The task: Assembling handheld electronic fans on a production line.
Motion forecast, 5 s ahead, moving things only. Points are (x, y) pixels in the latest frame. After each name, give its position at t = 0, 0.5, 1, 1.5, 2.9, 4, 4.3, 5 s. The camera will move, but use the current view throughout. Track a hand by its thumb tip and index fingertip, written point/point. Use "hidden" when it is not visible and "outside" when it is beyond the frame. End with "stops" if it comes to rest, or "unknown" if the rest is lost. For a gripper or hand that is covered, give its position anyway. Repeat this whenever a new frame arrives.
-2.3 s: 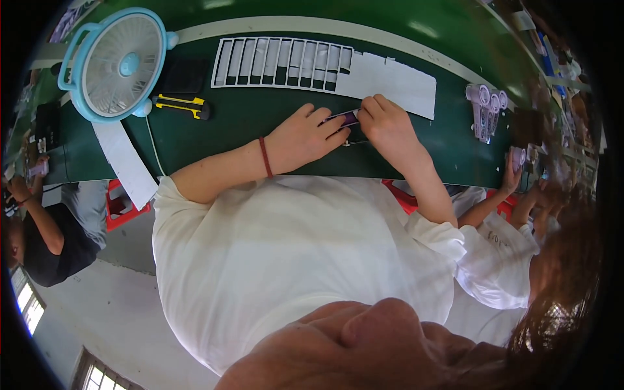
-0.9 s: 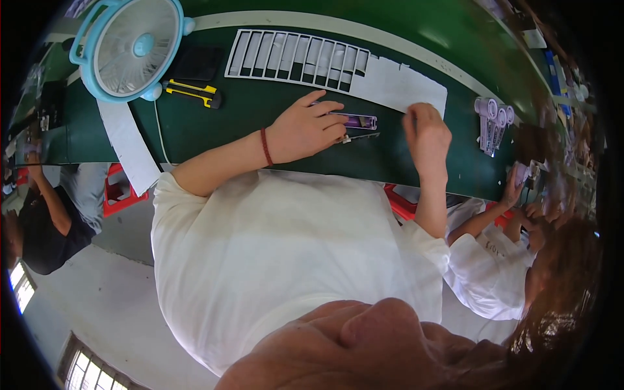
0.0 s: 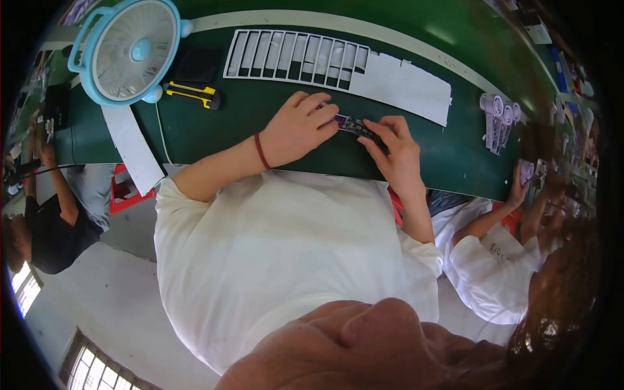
purple handheld fan housing: (340, 121) (339, 121) (340, 122) (340, 122) (477, 103) (475, 112) stops
left hand: (324, 130)/(330, 126) (328, 131)/(330, 124) (326, 132)/(331, 119) (329, 130)/(343, 116) (337, 138)/(352, 121) (340, 102)/(346, 88) (358, 65)/(362, 51) (346, 69)/(340, 59)
right hand: (363, 140)/(368, 122) (358, 140)/(361, 120) (359, 138)/(361, 120) (350, 137)/(350, 116) (469, 98)/(486, 89) (302, 151)/(283, 147) (280, 152)/(269, 146) (290, 134)/(281, 128)

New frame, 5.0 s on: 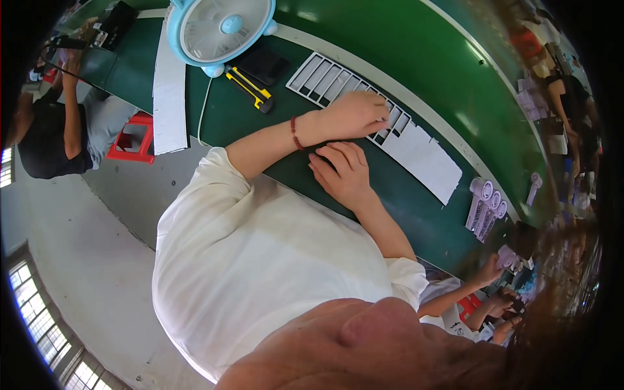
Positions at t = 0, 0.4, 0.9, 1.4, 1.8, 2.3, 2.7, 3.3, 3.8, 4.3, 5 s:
left hand: (384, 129)/(383, 119) (371, 91)/(360, 87) (358, 104)/(352, 101) (395, 111)/(377, 118) (378, 98)/(375, 111) (340, 160)/(339, 156) (338, 173)/(333, 176) (322, 216)/(326, 203) (334, 199)/(334, 191) (345, 196)/(347, 190) (354, 172)/(369, 148)
right hand: (317, 164)/(313, 156) (329, 151)/(330, 131) (322, 157)/(321, 132) (327, 154)/(321, 133) (328, 159)/(315, 145) (312, 179)/(302, 178) (309, 182)/(307, 175) (302, 154)/(284, 144) (318, 158)/(308, 152) (313, 174)/(306, 165) (372, 155)/(373, 145)

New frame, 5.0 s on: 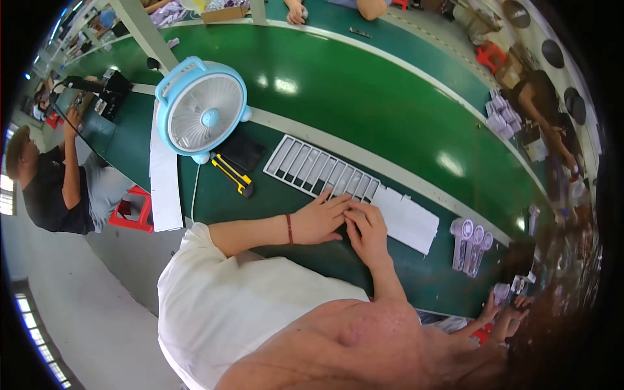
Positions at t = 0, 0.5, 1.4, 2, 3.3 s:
right hand: (348, 222)/(347, 213) (346, 224)/(345, 211) (358, 213)/(356, 206) (354, 220)/(353, 208) (352, 223)/(352, 209)

